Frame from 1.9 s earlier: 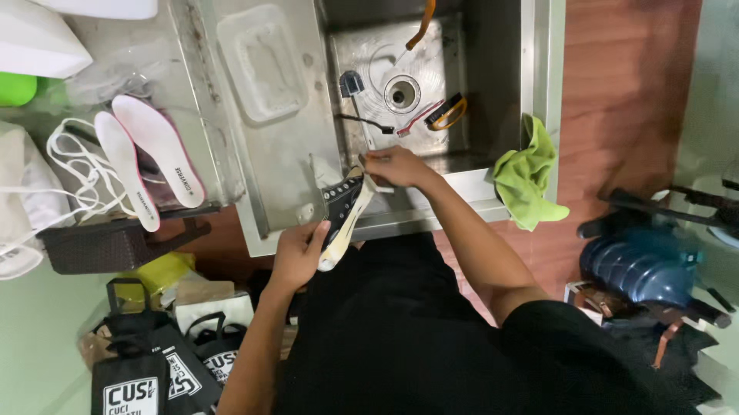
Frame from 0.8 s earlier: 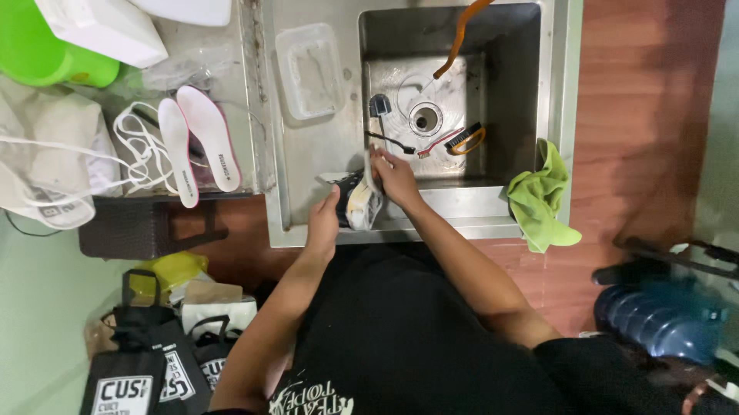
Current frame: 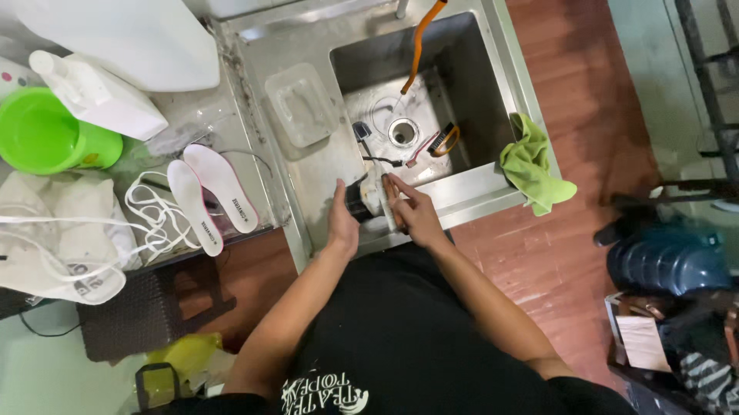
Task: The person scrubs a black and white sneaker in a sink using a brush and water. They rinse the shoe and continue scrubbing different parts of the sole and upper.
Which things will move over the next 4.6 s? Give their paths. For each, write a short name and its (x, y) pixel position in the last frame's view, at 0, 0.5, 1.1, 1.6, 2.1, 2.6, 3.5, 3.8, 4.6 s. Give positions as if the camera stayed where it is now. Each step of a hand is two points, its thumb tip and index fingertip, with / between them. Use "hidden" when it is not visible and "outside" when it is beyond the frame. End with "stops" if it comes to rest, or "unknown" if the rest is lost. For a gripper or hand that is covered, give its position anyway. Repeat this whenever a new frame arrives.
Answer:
black and white sneaker: (368, 197) (371, 208) (370, 200) (380, 201) (370, 215) (371, 256) (378, 222) (379, 202) (398, 169)
red toothbrush: (421, 148) (421, 148) (421, 148) (421, 148) (421, 148) (420, 168) (406, 102) (408, 115) (300, 87)
wooden scrub brush: (393, 201) (391, 184) (394, 173) (388, 172) hidden hidden hidden hidden hidden
left hand: (341, 188)/(348, 186) (358, 189)/(364, 195) (358, 193)/(357, 222) (364, 202)/(364, 228) (342, 227)/(362, 234) (345, 274)/(341, 282) (350, 237)/(364, 237) (358, 218)/(358, 220) (416, 173)/(413, 175)
right hand: (393, 200)/(387, 178) (378, 181)/(388, 176) (379, 170)/(395, 165) (379, 161)/(391, 172) (419, 167)/(420, 164) (423, 162)/(422, 164) (404, 94)/(400, 102) (402, 105)/(397, 111) (315, 97)/(316, 97)

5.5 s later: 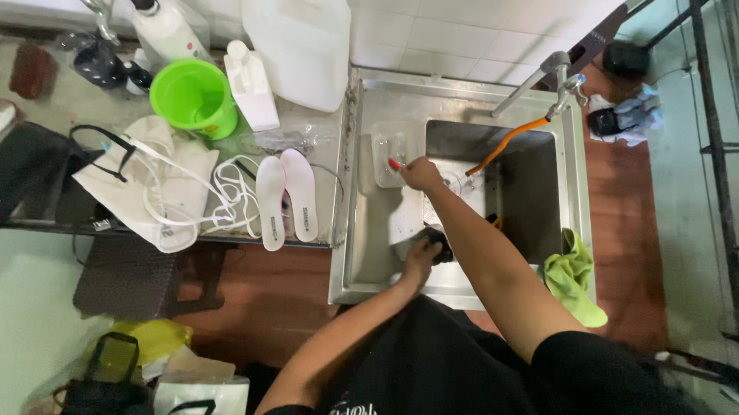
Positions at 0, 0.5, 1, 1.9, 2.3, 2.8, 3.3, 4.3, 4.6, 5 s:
black and white sneaker: (436, 244) (443, 238) (468, 239) (465, 234) (464, 239) (456, 244) (445, 244) (454, 256) stops
red toothbrush: (398, 167) (507, 227) (532, 216) (526, 213) (521, 220) (511, 222) (505, 226) (492, 235) (479, 238) (487, 244)
left hand: (440, 240)/(440, 235) (445, 220)/(445, 224) (477, 217)/(473, 221) (471, 220)/(467, 225) (469, 220)/(467, 224) (455, 223)/(457, 230) (442, 227)/(443, 232) (447, 238)/(451, 245) (442, 243)/(446, 249) (439, 243)/(447, 251)
right hand: (408, 166)/(410, 169) (506, 217)/(505, 232) (504, 213)/(523, 222) (504, 215)/(521, 223) (498, 222)/(515, 229) (487, 221)/(505, 226) (485, 222)/(502, 229) (471, 227)/(485, 238) (459, 233)/(470, 243) (467, 236)/(481, 247)

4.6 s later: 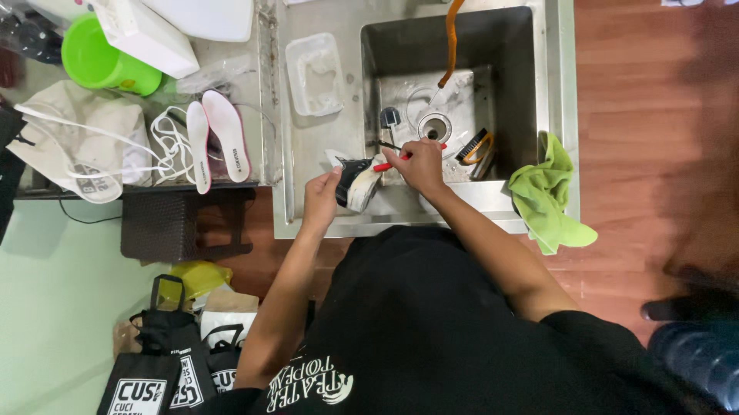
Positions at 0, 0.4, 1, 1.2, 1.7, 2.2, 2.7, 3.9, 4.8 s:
red toothbrush: (406, 157) (401, 162) (398, 163) (397, 163) (400, 149) (409, 158) (403, 164) (396, 169) (391, 163)
left hand: (341, 166)/(353, 172) (342, 167)/(357, 174) (344, 172)/(357, 185) (344, 172)/(356, 189) (345, 175)/(354, 194) (349, 175)/(358, 194) (347, 172)/(355, 191) (332, 174)/(342, 188) (334, 178)/(339, 196)

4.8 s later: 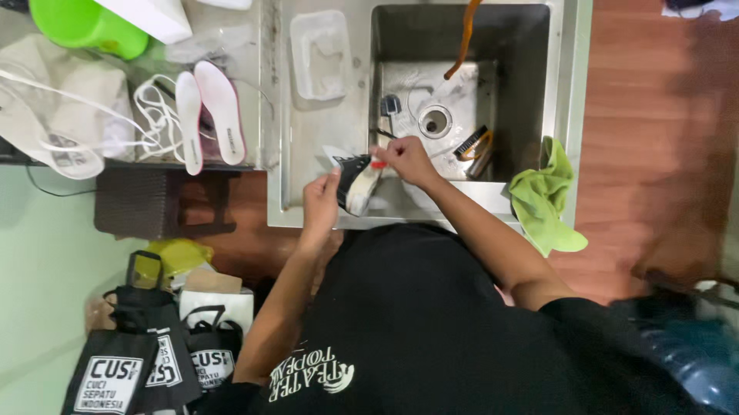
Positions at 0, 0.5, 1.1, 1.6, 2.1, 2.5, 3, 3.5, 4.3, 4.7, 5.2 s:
black and white sneaker: (357, 182) (354, 182) (354, 185) (353, 182) (340, 178) (331, 174) (338, 176) (347, 188) (360, 181) (367, 179) (351, 171)
red toothbrush: (394, 160) (404, 154) (400, 160) (391, 171) (377, 171) (371, 175) (366, 181) (386, 184) (411, 157) (400, 147) (397, 142)
left hand: (337, 173)/(341, 192) (333, 178)/(340, 197) (337, 170)/(345, 190) (337, 167)/(342, 189) (324, 157)/(326, 176) (315, 154)/(315, 176) (325, 156)/(330, 173) (327, 163)/(332, 166) (339, 172)/(347, 189) (349, 161)/(356, 178) (340, 150)/(340, 172)
right hand: (376, 151)/(396, 163) (379, 152)/(397, 164) (374, 156)/(394, 166) (364, 164)/(386, 176) (355, 154)/(373, 169) (348, 156)/(363, 177) (347, 157)/(362, 177) (379, 161)/(388, 179) (385, 149)/(403, 164) (373, 142)/(395, 155) (368, 134)/(386, 148)

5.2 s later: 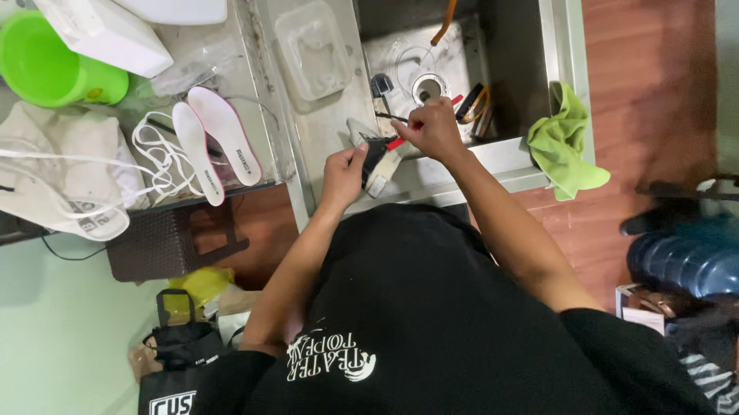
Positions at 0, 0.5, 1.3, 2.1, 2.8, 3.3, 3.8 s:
black and white sneaker: (379, 163) (379, 153) (392, 161) (371, 159) (361, 167) (363, 164) (375, 178)
red toothbrush: (421, 124) (421, 131) (431, 143) (422, 136) (410, 148) (405, 125) (413, 116)
left hand: (363, 145)/(368, 166) (364, 140)/(370, 159) (374, 148)/(383, 166) (351, 146)/(360, 165) (338, 154)/(350, 165) (339, 160)/(348, 177) (342, 185)/(343, 209)
right hand: (391, 123)/(411, 133) (394, 129)/(412, 142) (404, 136)/(423, 149) (391, 130)/(409, 142) (389, 134)/(402, 152) (387, 124)/(404, 131) (388, 119)/(403, 122)

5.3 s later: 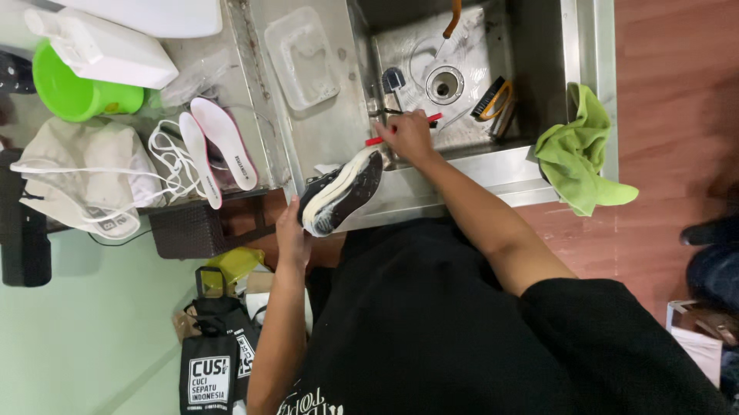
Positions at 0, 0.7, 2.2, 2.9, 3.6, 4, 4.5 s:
black and white sneaker: (342, 193) (332, 188) (344, 188) (365, 190) (364, 183) (367, 183) (367, 164)
red toothbrush: (403, 129) (392, 137) (411, 134) (388, 146) (408, 131) (418, 134) (423, 134)
left hand: (297, 188)/(310, 191) (296, 176)/(305, 180) (316, 187)/(331, 186) (329, 187)/(342, 183) (325, 206)/(338, 200) (327, 199)/(339, 194) (352, 165)/(357, 162)
right hand: (373, 128)/(391, 136) (361, 142)/(379, 149) (385, 131)/(401, 143) (365, 141)/(383, 148) (383, 126)/(396, 138) (393, 131)/(404, 139) (401, 130)/(421, 145)

